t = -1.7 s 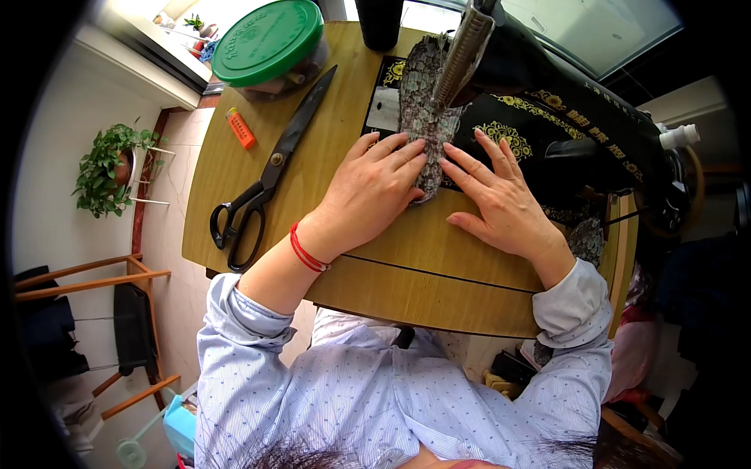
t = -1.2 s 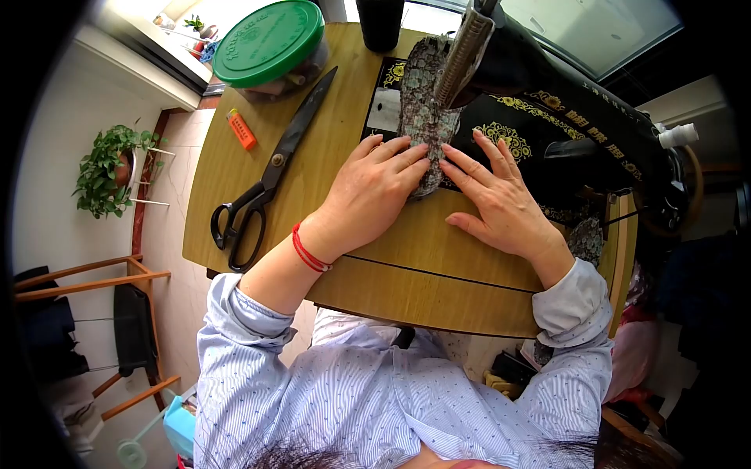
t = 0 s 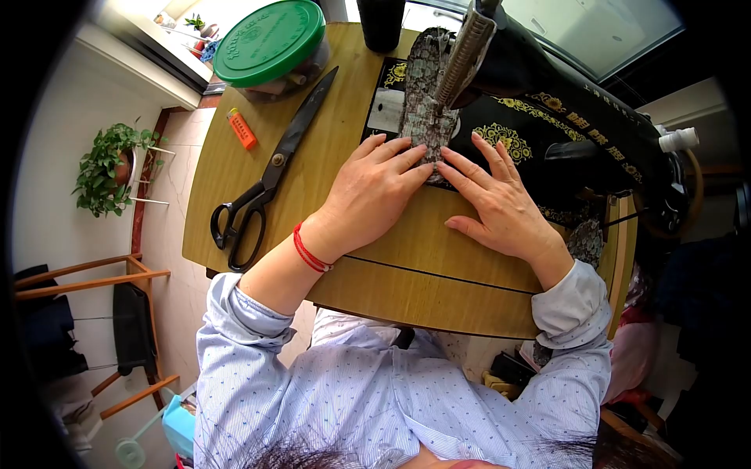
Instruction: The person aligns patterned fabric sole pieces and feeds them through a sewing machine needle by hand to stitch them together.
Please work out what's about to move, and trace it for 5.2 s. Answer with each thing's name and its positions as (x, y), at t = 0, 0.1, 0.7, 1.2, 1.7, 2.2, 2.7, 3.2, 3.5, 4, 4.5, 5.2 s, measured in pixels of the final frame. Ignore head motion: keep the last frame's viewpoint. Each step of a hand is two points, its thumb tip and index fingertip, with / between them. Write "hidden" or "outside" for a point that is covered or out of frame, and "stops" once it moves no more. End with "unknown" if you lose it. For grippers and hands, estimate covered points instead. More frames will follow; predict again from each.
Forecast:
patterned fabric insole: (427, 104) (427, 105) (427, 99) (428, 97) (430, 94) stops
left hand: (411, 183)/(427, 164) (410, 182)/(427, 162) (419, 195)/(433, 169) (423, 200)/(434, 165) (431, 208)/(436, 160) unknown

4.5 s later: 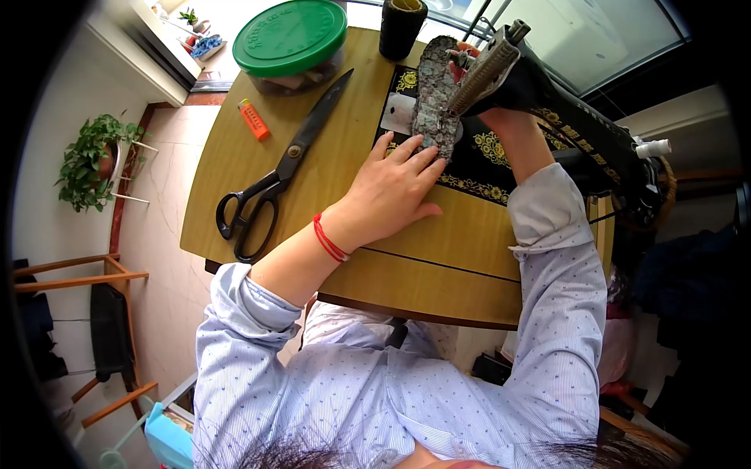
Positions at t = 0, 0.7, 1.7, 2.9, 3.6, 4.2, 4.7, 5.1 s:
patterned fabric insole: (438, 98) (438, 98) hidden (442, 99) (442, 98) (442, 98) (454, 123) (465, 146)
right hand: (493, 54)/(471, 46) (642, 162)/(647, 144) (638, 227)/(639, 221) (500, 55)/(480, 49) (482, 53)/(461, 52) (497, 41)/(473, 35) (507, 100)/(515, 85) (509, 209)/(510, 196)

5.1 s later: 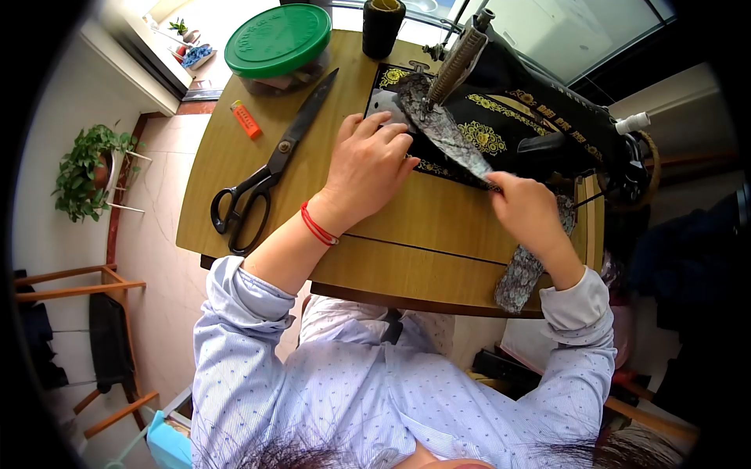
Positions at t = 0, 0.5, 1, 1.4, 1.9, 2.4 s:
patterned fabric insole: (446, 135) (438, 147) (434, 149) (423, 146) stops
left hand: (408, 158)/(406, 141) (428, 195)/(422, 168) (423, 187)/(411, 156) (407, 212)/(418, 198) (408, 208)/(411, 203) (406, 208)/(412, 201)
right hand: (493, 193)/(494, 181) (458, 152)/(464, 155) (481, 52)/(467, 43) (476, 44)/(460, 40) (610, 140)/(605, 132) (643, 195)/(645, 188)

